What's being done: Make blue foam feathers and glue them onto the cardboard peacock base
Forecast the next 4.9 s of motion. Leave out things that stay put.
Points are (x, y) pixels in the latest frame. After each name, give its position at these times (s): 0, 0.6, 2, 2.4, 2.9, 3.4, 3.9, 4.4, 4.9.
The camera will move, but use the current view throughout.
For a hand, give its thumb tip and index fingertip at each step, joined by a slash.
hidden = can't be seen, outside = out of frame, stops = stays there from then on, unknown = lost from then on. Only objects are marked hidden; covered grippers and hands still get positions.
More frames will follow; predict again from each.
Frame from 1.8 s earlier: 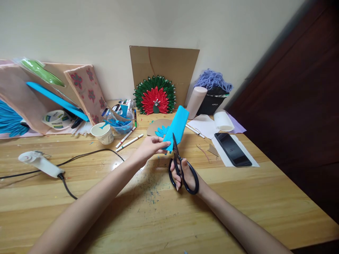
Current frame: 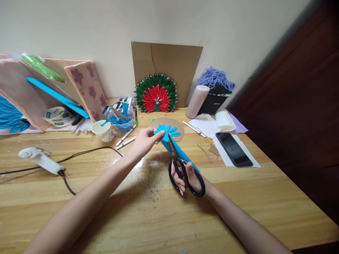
black-handled scissors: (181, 168) (180, 168) (181, 168) (181, 169) (184, 165) (159, 149) (155, 149) (154, 149) (169, 135)
long blue foam strip: (181, 153) (183, 155) (188, 159) (187, 158) (180, 145) (153, 142) (150, 145) stops
small blue foam feather piece: hidden hidden hidden hidden hidden hidden hidden (135, 126) (150, 131)
left hand: (168, 132)/(162, 139) (171, 134)/(164, 141) (172, 139)/(169, 143) (172, 139)/(170, 141) (168, 130)/(167, 132) (151, 118)/(148, 125) (148, 117)/(146, 126) (145, 119)/(142, 126) (157, 130)/(155, 135)
right hand: (189, 164)/(172, 173) (180, 165)/(173, 172) (186, 164)/(173, 173) (185, 164)/(174, 173) (190, 166)/(176, 169) (168, 150)/(162, 158) (163, 151)/(155, 157) (161, 147)/(154, 155) (159, 134)/(162, 142)

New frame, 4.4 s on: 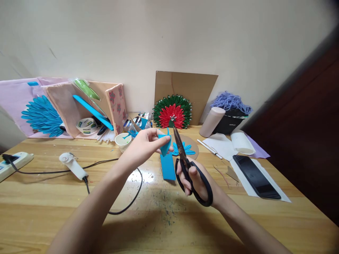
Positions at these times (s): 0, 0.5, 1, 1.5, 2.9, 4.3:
black-handled scissors: (187, 169) (199, 157) (203, 160) (217, 169) (224, 169) (224, 169)
small blue foam feather piece: (165, 144) (176, 149) (175, 149) (193, 177) stops
left hand: (174, 139)/(170, 144) (183, 150)/(180, 154) (181, 151)/(177, 151) (197, 176)/(194, 180) (195, 174)/(194, 176) (194, 173)/(194, 177)
right hand: (190, 167)/(177, 172) (185, 153)/(186, 160) (199, 151)/(192, 161) (217, 170)/(221, 170) (198, 175)/(196, 174) (197, 177)/(196, 172)

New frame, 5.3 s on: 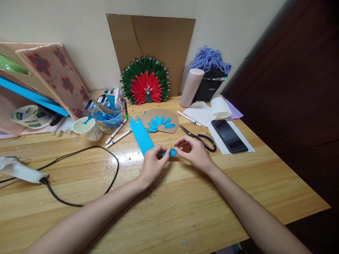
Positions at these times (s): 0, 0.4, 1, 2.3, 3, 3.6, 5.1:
small blue foam feather piece: (169, 152) (169, 148) (168, 146) (171, 149) (171, 151) (168, 152) (168, 153)
left hand: (171, 151)/(171, 154) (162, 140)/(171, 155) (171, 146)/(172, 152) (171, 152)/(166, 157) (172, 153)/(173, 151) (172, 152)/(173, 152) (172, 151)/(171, 157)
right hand: (175, 149)/(176, 147) (178, 149)/(176, 150) (175, 148)/(175, 148) (177, 152)/(183, 148) (175, 151)/(176, 148) (176, 152)/(176, 152) (176, 155)/(175, 158)

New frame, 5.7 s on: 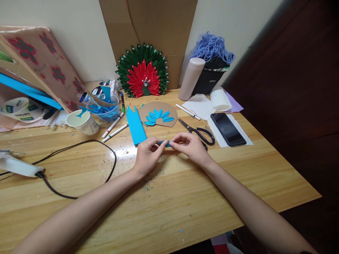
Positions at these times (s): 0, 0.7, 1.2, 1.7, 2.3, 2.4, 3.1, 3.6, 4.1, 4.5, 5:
small blue foam feather piece: (164, 143) (165, 142) (166, 142) (166, 143) (170, 140) (169, 141) (165, 143) stops
left hand: (168, 143)/(169, 145) (167, 141)/(169, 149) (168, 141)/(169, 147) (170, 143)/(167, 148) (168, 143)/(164, 136) (171, 148)/(170, 138) (169, 144)/(169, 144) (169, 144)/(170, 147) stops
right hand: (169, 144)/(171, 144) (173, 146)/(171, 145) (171, 144)/(175, 143) (170, 145)/(175, 143) (174, 140)/(180, 138) (174, 142)/(178, 140) (173, 143)/(171, 144) (173, 145)/(171, 146) stops

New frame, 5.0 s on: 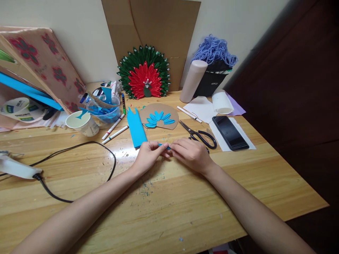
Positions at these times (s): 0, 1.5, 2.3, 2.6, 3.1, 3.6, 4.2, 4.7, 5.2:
small blue foam feather piece: (165, 146) (169, 146) (168, 145) (168, 140) (169, 145) (171, 145) (172, 144) (177, 139) (172, 144)
left hand: (170, 143)/(171, 151) (170, 145)/(171, 147) (165, 142)/(166, 148) (160, 136)/(166, 145) (168, 144)/(171, 149) (170, 144)/(174, 151) (172, 147)/(173, 150) (166, 144)/(168, 149) (169, 149)/(169, 152)
right hand: (172, 149)/(170, 150) (171, 146)/(170, 146) (172, 145)/(171, 145) (177, 141)/(174, 141) (174, 146)/(172, 146) (174, 144)/(176, 142) (172, 146)/(175, 142) (180, 137)/(188, 135) (175, 144)/(182, 140)

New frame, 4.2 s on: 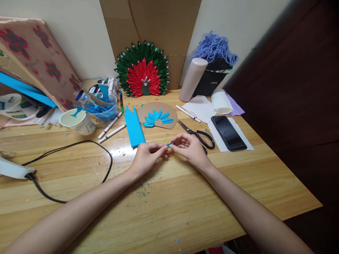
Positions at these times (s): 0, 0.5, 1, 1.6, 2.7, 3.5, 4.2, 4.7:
small blue foam feather piece: (169, 144) (175, 139) (169, 145) (167, 149) (168, 150) (167, 149) (164, 149) (161, 150)
left hand: (169, 147)/(171, 150) (164, 144)/(165, 149) (167, 149)/(167, 152) (168, 146)/(169, 158) (169, 148)/(171, 156) (170, 150)/(170, 157) (169, 151)/(168, 155) (166, 152)/(164, 156)
right hand: (169, 146)/(173, 142) (178, 137)/(186, 135) (173, 144)/(180, 140) (175, 149)/(170, 152) (170, 151)/(173, 148) (169, 151)/(173, 147) (170, 151)/(172, 150) (170, 153)/(167, 154)

